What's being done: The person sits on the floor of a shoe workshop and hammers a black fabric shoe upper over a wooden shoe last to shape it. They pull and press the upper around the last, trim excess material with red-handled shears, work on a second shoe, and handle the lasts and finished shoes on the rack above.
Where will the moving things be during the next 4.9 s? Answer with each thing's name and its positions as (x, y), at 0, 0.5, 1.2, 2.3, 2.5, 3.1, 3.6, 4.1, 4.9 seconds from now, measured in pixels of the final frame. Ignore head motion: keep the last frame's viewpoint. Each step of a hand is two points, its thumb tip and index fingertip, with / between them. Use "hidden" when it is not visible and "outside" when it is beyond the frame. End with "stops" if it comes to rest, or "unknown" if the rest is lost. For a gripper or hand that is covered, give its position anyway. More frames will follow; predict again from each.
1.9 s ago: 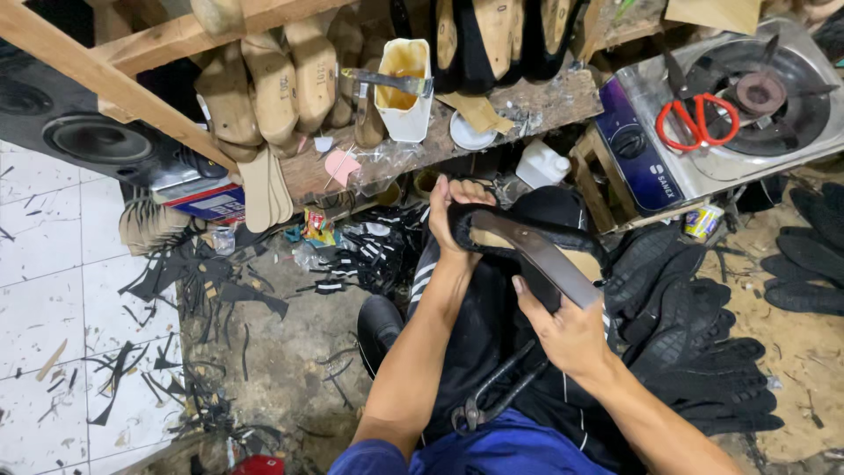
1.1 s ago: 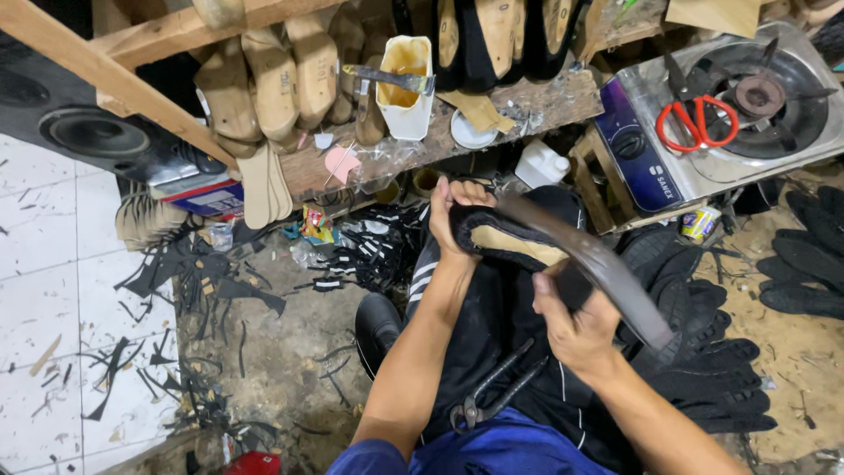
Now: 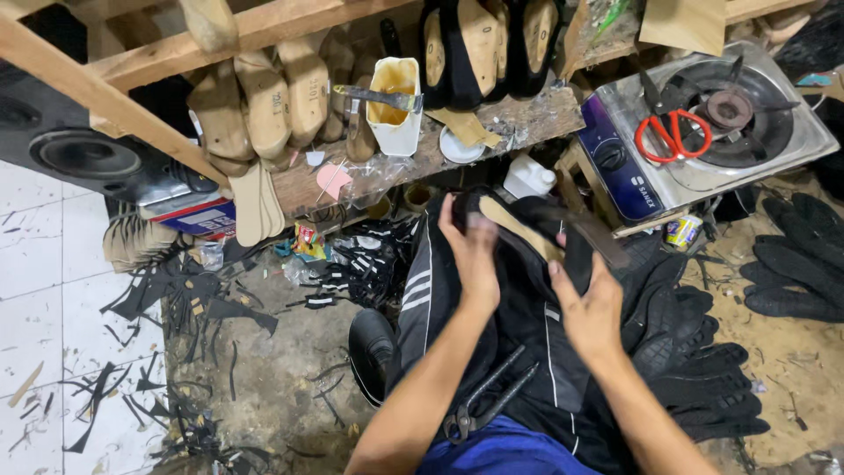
black shoe on wooden last: (517, 230) (493, 266) (492, 270) (491, 274) (485, 278) (487, 273) (491, 272) stops
cobbler's hammer: (585, 248) (637, 308) (721, 339) (645, 304) (571, 256) (595, 255) (623, 280) (603, 257) (573, 263)
left hand: (483, 219)/(453, 200) (530, 258)/(541, 192) (528, 266)/(526, 217) (532, 264)/(525, 217) (528, 262)/(525, 223) (527, 261)/(515, 213) (522, 258)/(521, 222) (524, 256)/(513, 215) (530, 264)/(519, 209)
right hand: (553, 264)/(567, 237) (590, 313)/(590, 317) (625, 316)/(625, 307) (589, 289)/(599, 273) (567, 284)/(580, 273) (574, 271)/(584, 259) (580, 287)/(592, 276) (592, 278)/(604, 268) (565, 291)/(579, 268)

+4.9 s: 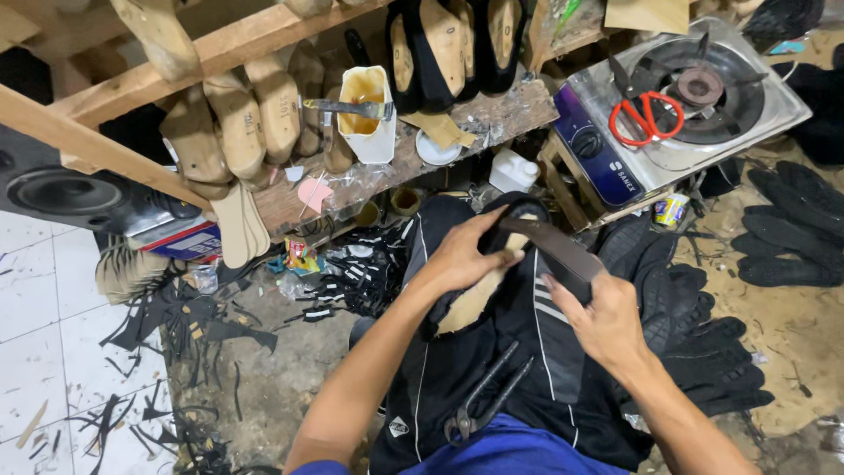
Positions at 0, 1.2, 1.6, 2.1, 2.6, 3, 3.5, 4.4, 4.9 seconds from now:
black shoe on wooden last: (485, 274) (511, 217) (513, 217) (497, 277) (493, 277) (496, 278) (500, 275) (486, 227) (479, 244)
cobbler's hammer: (561, 253) (614, 234) (600, 243) (804, 358) (572, 260) (594, 236) (638, 247) (572, 407) (574, 439)
left hand: (519, 258)/(503, 204) (505, 251)/(527, 191) (506, 250)/(527, 187) (531, 268)/(532, 208) (522, 257)/(522, 203) (525, 250)/(519, 207) (526, 243)/(526, 212) (503, 234)/(471, 154) (499, 273)/(468, 190)
right hand: (555, 282)/(567, 257) (578, 264)/(589, 242) (574, 264)/(595, 245) (648, 327)/(655, 299) (574, 277)/(581, 262) (574, 266)/(587, 243) (593, 252)/(594, 250) (597, 377)/(595, 377) (540, 284)/(568, 238)

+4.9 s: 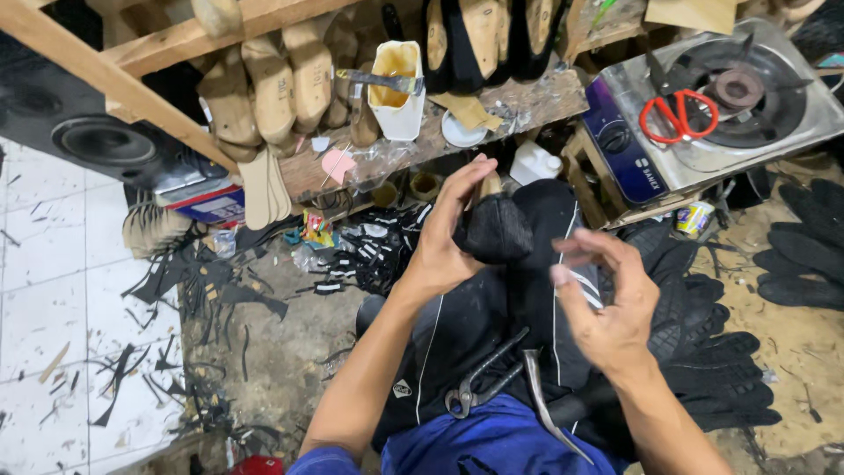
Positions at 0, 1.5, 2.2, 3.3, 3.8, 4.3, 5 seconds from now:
black shoe on wooden last: (493, 224) (460, 183) (457, 221) (520, 261) (528, 221) (389, 169) outside
metal pincers: (484, 380) (450, 380) (469, 386) stops
left hand: (510, 256)/(489, 169) (471, 169)/(461, 153) (431, 193)/(445, 173) (454, 187)/(515, 188) (495, 233)/(498, 208) (428, 218)/(364, 168) outside
right hand: (551, 269)/(584, 225) (456, 396)/(460, 377) (494, 326)/(488, 328) (524, 324)/(544, 279) (525, 290)/(558, 243) (499, 290)/(527, 223) (539, 275)/(552, 234)

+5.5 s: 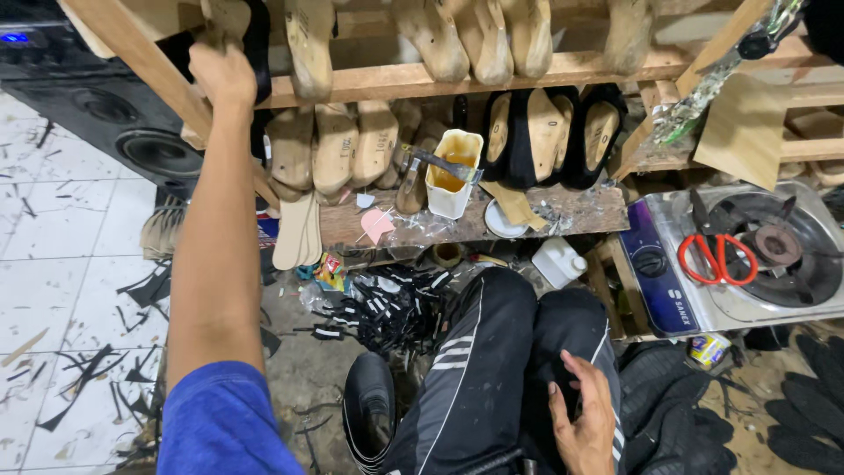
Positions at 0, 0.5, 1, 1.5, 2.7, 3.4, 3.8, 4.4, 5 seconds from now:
black shoe on wooden last: (237, 42) (419, 342) (486, 446) (476, 451) stops
black ruffled strap with buckle: hidden hidden hidden hidden hidden hidden (430, 301) (458, 326) (550, 326)
left hand: (229, 27)/(211, 36) (414, 347)/(404, 285) (395, 332)/(391, 319) (402, 335)/(395, 330) (467, 321)/(464, 316) (456, 302)/(445, 282) (444, 287)/(446, 282) (420, 345)/(431, 343) (420, 337)/(434, 311)
right hand: (554, 385)/(567, 352) (520, 413)/(536, 351) outside/(526, 416) outside/(583, 407) (602, 414)/(611, 389) (584, 417)/(590, 395) (589, 419)/(595, 401) (469, 359)/(478, 292) (562, 301)/(541, 294)

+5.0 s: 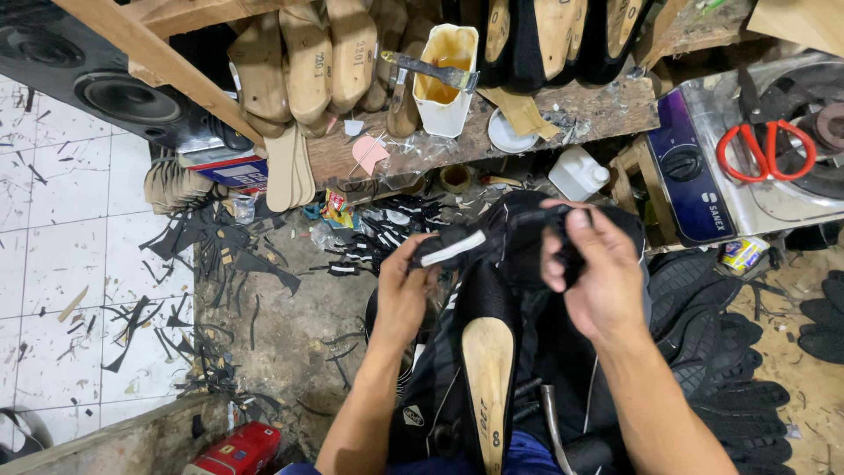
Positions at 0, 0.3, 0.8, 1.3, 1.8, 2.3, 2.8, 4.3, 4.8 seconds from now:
black ruffled strap with buckle: (564, 244) (645, 235) (607, 238) (539, 264) (508, 285) (492, 308) (508, 306) (525, 327) (531, 331)
black strap with white strip: (451, 248) (407, 232) (410, 231) hidden hidden hidden hidden hidden hidden
left hand: (430, 266)/(441, 238) (400, 259)/(403, 221) (418, 235)/(406, 205) (494, 257)/(505, 254) (463, 278)/(469, 275) (450, 298)/(451, 299) (463, 299)/(464, 294) (483, 316)/(485, 313) (489, 318)/(490, 316)
right hand: (577, 216)/(554, 210) (668, 206)/(647, 189) (629, 230)/(636, 214) (595, 266)/(596, 256) (558, 289)/(555, 287) (534, 308)/(537, 311) (545, 308)/(550, 307) (567, 332)/(571, 333) (574, 334)/(577, 338)

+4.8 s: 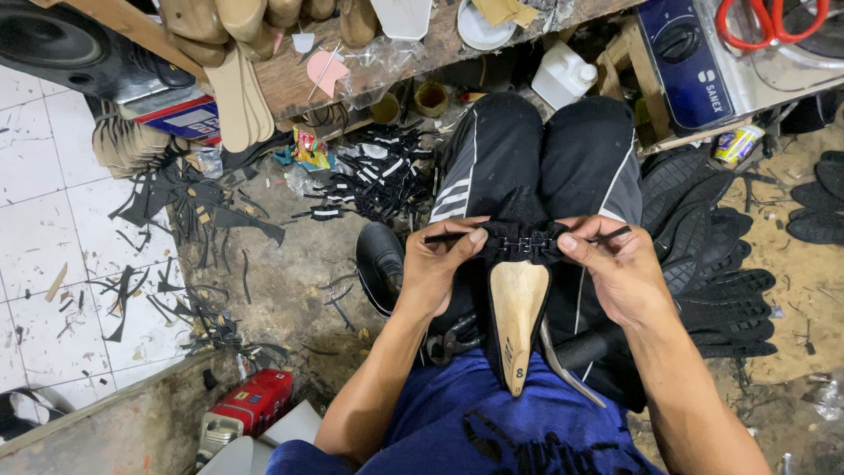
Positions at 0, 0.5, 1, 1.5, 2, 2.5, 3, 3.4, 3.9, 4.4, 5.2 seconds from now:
black shoe on wooden last: (518, 301) (518, 301) (518, 301) (498, 305) (492, 308) (494, 307) (497, 306) (524, 295) (559, 308) (558, 313) (580, 301)
black ruffled strap with buckle: (522, 244) (521, 245) (526, 246) (500, 259) (490, 273) (490, 276) (489, 279) (523, 253) (573, 259) (572, 281) (609, 300)
left hand: (480, 236)/(480, 235) (475, 234)/(471, 241) (479, 234)/(477, 242) (454, 236)/(453, 252) (454, 241)/(459, 253) (456, 241)/(478, 242) (508, 242)/(521, 245) (503, 213)/(499, 237) (539, 244)/(542, 243) (535, 264)/(538, 262) (563, 352)/(566, 244)
right hand: (566, 241)/(570, 245) (572, 241)/(578, 245) (577, 243)/(583, 244) (564, 269)/(569, 277) (550, 288)/(548, 293) (545, 303)/(541, 290) (527, 328)/(485, 233) (571, 253)/(557, 177) (596, 190)/(578, 213) (597, 200)/(583, 242) (659, 249)/(633, 285)

